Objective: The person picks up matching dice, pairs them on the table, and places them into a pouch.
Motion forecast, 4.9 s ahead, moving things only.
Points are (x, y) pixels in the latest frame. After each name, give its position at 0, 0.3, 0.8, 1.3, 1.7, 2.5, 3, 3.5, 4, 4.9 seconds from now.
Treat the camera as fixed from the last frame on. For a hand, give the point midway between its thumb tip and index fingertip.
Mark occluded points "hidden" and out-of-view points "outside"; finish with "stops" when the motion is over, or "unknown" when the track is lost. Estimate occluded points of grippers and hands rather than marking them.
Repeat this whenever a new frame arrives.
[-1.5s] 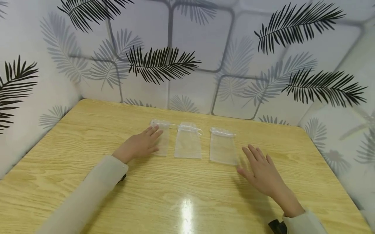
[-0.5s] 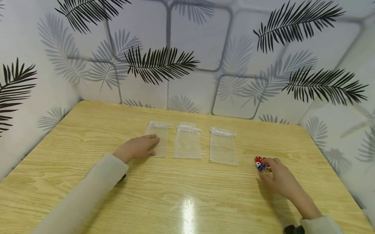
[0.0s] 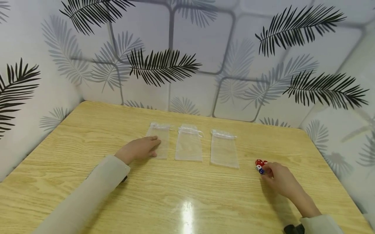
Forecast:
blue die: (261, 172) (261, 175) (261, 174) (261, 174) (258, 175) (235, 178) (212, 185) (193, 196) (192, 199) (192, 200)
right hand: (257, 170) (256, 172) (255, 171) (254, 172) (252, 171) (231, 174) (210, 182) (194, 192) (192, 195) (195, 193)

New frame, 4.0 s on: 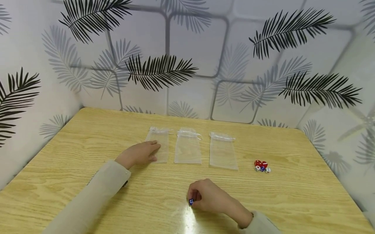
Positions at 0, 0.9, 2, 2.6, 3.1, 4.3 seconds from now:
right hand: (191, 198) (194, 195) (218, 188) (236, 180) (249, 173) (258, 167)

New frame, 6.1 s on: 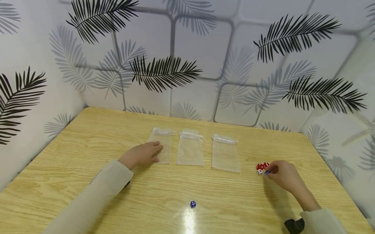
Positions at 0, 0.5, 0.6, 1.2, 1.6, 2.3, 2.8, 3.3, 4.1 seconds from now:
blue die: (267, 172) (259, 177) (258, 178) (239, 183) (226, 186) (206, 195) (201, 201) stops
right hand: (261, 169) (254, 173) (252, 174) (234, 180) (222, 182) (206, 191) (201, 195) (201, 196) (204, 193)

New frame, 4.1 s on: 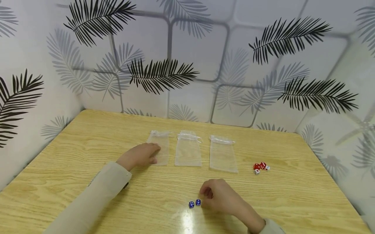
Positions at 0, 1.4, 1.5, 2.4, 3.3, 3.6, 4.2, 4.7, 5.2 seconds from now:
sheer white drawstring pouch: (158, 148) (157, 146) (157, 146) (172, 146) (190, 154) (195, 158) (197, 162) (199, 160) (206, 162)
left hand: (162, 153) (157, 151) (158, 151) (171, 152) (188, 163) (191, 164) (192, 167) (194, 167) (198, 168)
right hand: (201, 193) (201, 164) (201, 163) (204, 151) (207, 144) (205, 146) (205, 148) (209, 145) (215, 142)

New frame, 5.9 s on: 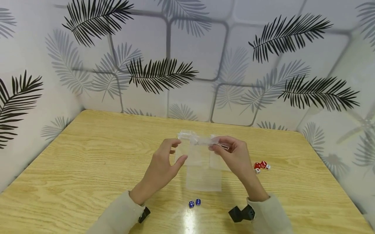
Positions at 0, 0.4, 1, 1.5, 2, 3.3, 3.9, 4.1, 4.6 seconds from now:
sheer white drawstring pouch: (204, 164) (204, 165) (201, 161) (199, 162) (196, 159) (196, 159) (199, 154) stops
left hand: (186, 147) (188, 143) (195, 146) (193, 149) (192, 150) (193, 152) (197, 150) (199, 151) (200, 150)
right hand: (212, 142) (210, 143) (208, 144) (206, 146) (203, 148) (204, 150) (205, 149) (204, 149) (200, 150)

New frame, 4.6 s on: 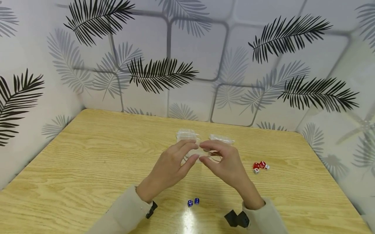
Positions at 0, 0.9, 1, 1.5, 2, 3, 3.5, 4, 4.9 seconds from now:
left hand: (199, 149) (193, 147) (193, 147) (192, 149) (191, 147) stops
right hand: (199, 149) (202, 145) (203, 145) (201, 146) (201, 147) (208, 156) (206, 168) (198, 181) (197, 193)

